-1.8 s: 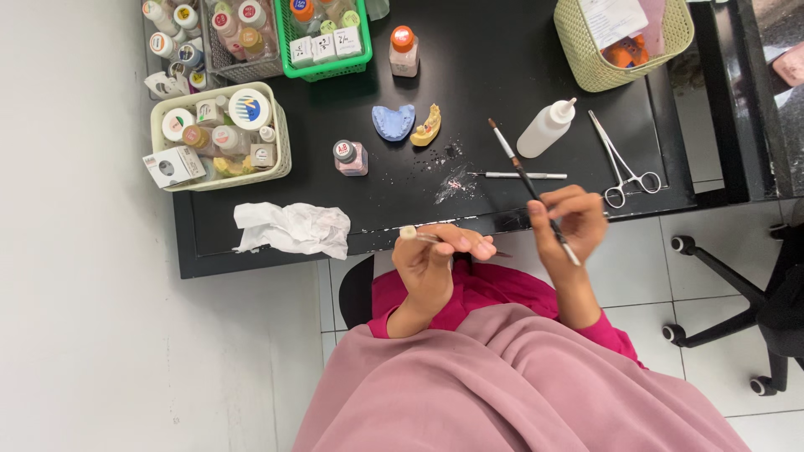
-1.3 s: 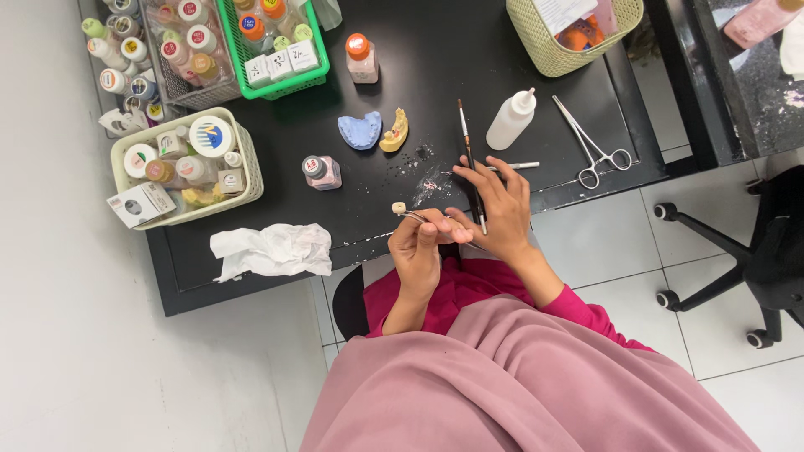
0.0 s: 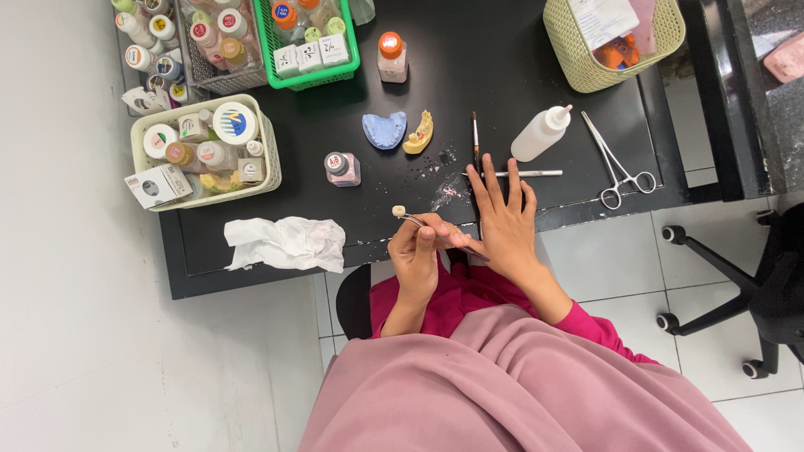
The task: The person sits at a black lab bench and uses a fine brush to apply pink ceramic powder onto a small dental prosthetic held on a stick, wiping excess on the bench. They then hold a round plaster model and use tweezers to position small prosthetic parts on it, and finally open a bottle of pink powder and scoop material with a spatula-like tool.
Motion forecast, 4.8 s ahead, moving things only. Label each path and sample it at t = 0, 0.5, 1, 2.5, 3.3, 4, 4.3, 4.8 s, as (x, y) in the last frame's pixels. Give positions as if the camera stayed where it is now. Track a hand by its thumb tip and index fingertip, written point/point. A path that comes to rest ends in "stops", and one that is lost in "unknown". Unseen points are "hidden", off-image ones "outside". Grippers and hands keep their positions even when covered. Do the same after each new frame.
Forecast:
fine black-handled brush: (477, 173) (475, 174) (474, 172) (517, 164) stops
silver craft knife: (513, 173) (513, 173) (513, 173) (507, 179) (521, 195) (487, 202) (477, 216) (475, 217)
curved metal tweezers with dental crown: (442, 236) (415, 238) (411, 242) (395, 225) (393, 226) (421, 248) (413, 246) (414, 248)
left hand: (425, 229)/(443, 231) (394, 230)/(413, 231) (392, 234)/(410, 234) (378, 214)/(396, 220) (376, 214)/(392, 220) (405, 239)/(422, 247) (396, 238)/(412, 245) (397, 238)/(413, 247)
right hand: (453, 236)/(473, 168) (463, 223)/(490, 171) (468, 197)/(481, 182) (511, 186)/(516, 177) (526, 177)/(531, 186) (469, 191)/(480, 192) (461, 204)/(471, 203) (461, 204)/(472, 204)

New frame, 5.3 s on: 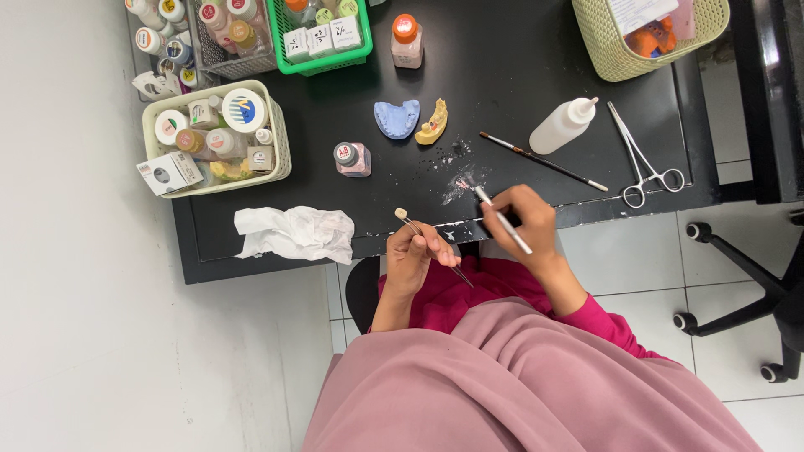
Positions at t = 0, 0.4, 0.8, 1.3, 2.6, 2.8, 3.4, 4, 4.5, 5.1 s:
silver craft knife: (498, 216) (504, 218) (510, 220) (499, 224) (503, 233) (503, 233) (505, 234) (498, 228) (499, 235) (483, 235)
curved metal tweezers with dental crown: (436, 249) (436, 250) (434, 250) (435, 250) (458, 232) (460, 230) (460, 237) (454, 240) (455, 232) (421, 231)
left hand: (416, 239)/(434, 249) (415, 239)/(433, 249) (413, 239)/(431, 250) (415, 239)/(432, 250) (447, 222)/(461, 231) (449, 218)/(463, 227) (451, 226)/(464, 235) (445, 232)/(458, 239) (446, 219)/(457, 228) (406, 224)/(422, 228)
right hand: (487, 202)/(500, 207) (493, 201)/(506, 210) (498, 204)/(510, 213) (489, 207)/(503, 220) (487, 219)/(500, 217) (489, 220)/(501, 217) (490, 220)/(501, 219) (487, 223)/(493, 213) (489, 230)/(495, 224) (471, 226)/(480, 225)

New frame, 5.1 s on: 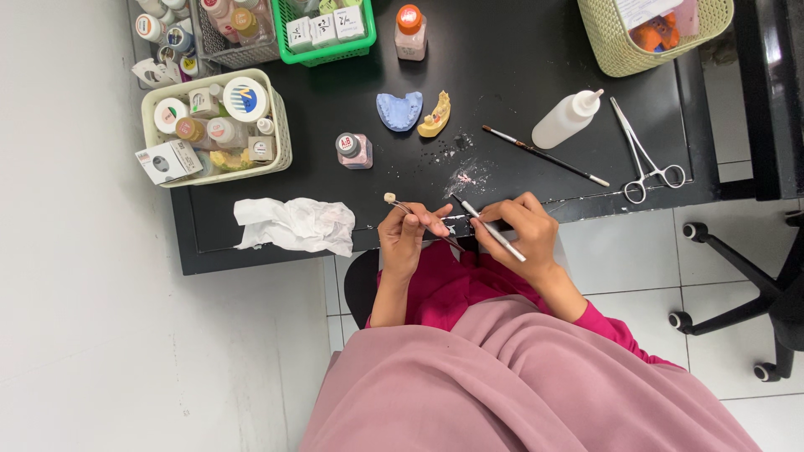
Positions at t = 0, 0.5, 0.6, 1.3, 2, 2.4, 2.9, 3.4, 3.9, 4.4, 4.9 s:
silver craft knife: (489, 229) (487, 228) (485, 229) (495, 221) (487, 221) (486, 220) (491, 213) (491, 223) (493, 221) (492, 224) (514, 188)
curved metal tweezers with dental crown: (426, 223) (437, 228) (438, 227) (436, 231) (435, 231) (436, 231) (438, 232) (439, 232) (440, 235) (438, 235) (432, 238)
right hand: (476, 219)/(486, 218) (475, 217)/(484, 219) (472, 220)/(481, 221) (481, 212)/(489, 214) (481, 217)/(489, 218) (480, 216)/(489, 221) (486, 211)/(495, 219) (487, 218)/(496, 225) (490, 220)/(499, 227) (489, 222)/(499, 229) (511, 196)/(520, 195)

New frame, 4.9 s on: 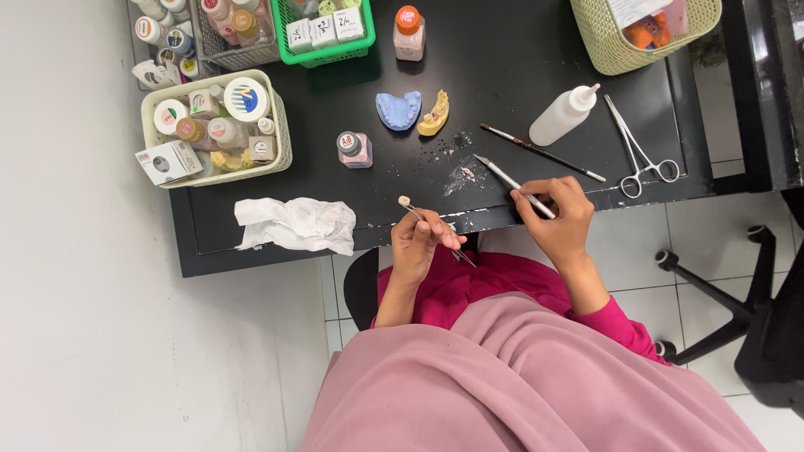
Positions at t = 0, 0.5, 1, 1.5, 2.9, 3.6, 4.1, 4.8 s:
silver craft knife: (515, 186) (506, 172) (513, 167) stops
curved metal tweezers with dental crown: (438, 234) (464, 246) (480, 245) (474, 237) (475, 178) (411, 179) (390, 268) (387, 346)
left hand: (422, 223)/(438, 231) (448, 236)/(465, 244) (470, 235)/(482, 245) (475, 236)/(491, 241) (479, 174)/(496, 173) (411, 177)/(434, 173) (380, 277)/(402, 273) (382, 358)/(405, 345)
right hand: (516, 191)/(525, 190) (517, 182)/(524, 175) (535, 198)/(539, 192) (491, 257)/(496, 241) (484, 185)/(482, 175) (423, 186)/(423, 178) (399, 270)/(399, 262) (392, 346)/(394, 336)

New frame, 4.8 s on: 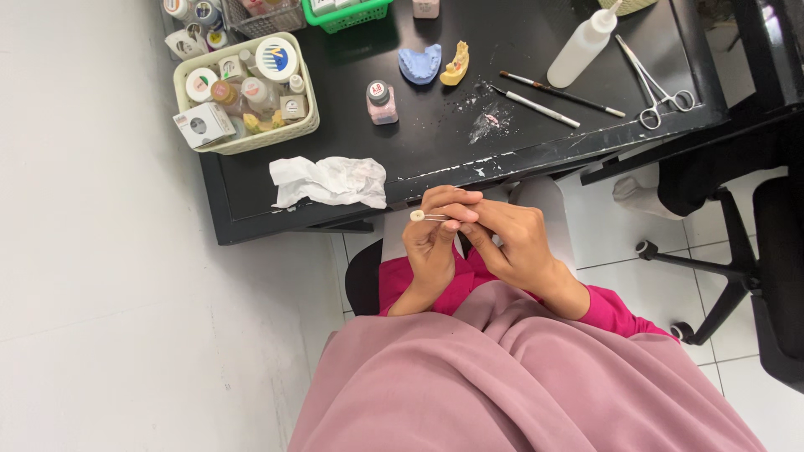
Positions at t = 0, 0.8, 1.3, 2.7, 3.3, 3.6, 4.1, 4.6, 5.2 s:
curved metal tweezers with dental crown: (457, 220) (469, 225) (507, 181) (529, 155) (513, 158) (502, 165) (495, 168) (495, 162) (495, 151)
left hand: (458, 222)/(475, 217) (474, 228)/(486, 208) (470, 191)/(485, 178) (522, 155)/(530, 147) (503, 152)/(514, 148) (485, 158)/(500, 159) (480, 163)/(495, 166) (479, 155)/(494, 156) (483, 148)/(494, 146)
right hand: (461, 222)/(462, 213) (473, 229)/(472, 218) (507, 181)/(499, 175) (530, 155)/(530, 146) (631, 118)/(682, 72) (742, 61)/(776, 51) (756, 67)/(788, 59) (697, 69)/(724, 67) (498, 165)/(498, 137)

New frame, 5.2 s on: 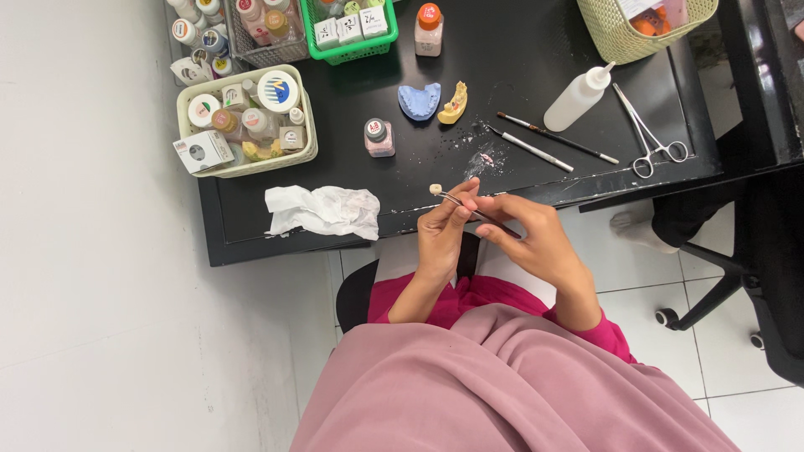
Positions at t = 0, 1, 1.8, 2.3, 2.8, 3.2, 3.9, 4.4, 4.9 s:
fine black-handled brush: (557, 138) (557, 138) (557, 138) (557, 138) (559, 138) (663, 224) (573, 213) (573, 227) (574, 228)
curved metal tweezers with dental crown: (477, 213) (490, 228) (486, 231) (463, 228) (466, 241) (476, 244) (459, 249) (458, 255) (458, 257)
left hand: (466, 208)/(478, 205) (487, 226)/(496, 222) (476, 223)/(492, 227) (447, 222)/(462, 227) (448, 227)/(464, 236) (468, 234)/(484, 241) (453, 242)/(466, 249) (451, 247)/(464, 254) (451, 250)/(464, 255)
right hand: (478, 229)/(480, 202) (492, 230)/(489, 225) (485, 234)/(479, 223) (556, 169)/(555, 166) (589, 154)/(598, 149) (763, 245)/(727, 225) (645, 232)/(630, 202) (646, 248)/(631, 214) (648, 252)/(634, 218)

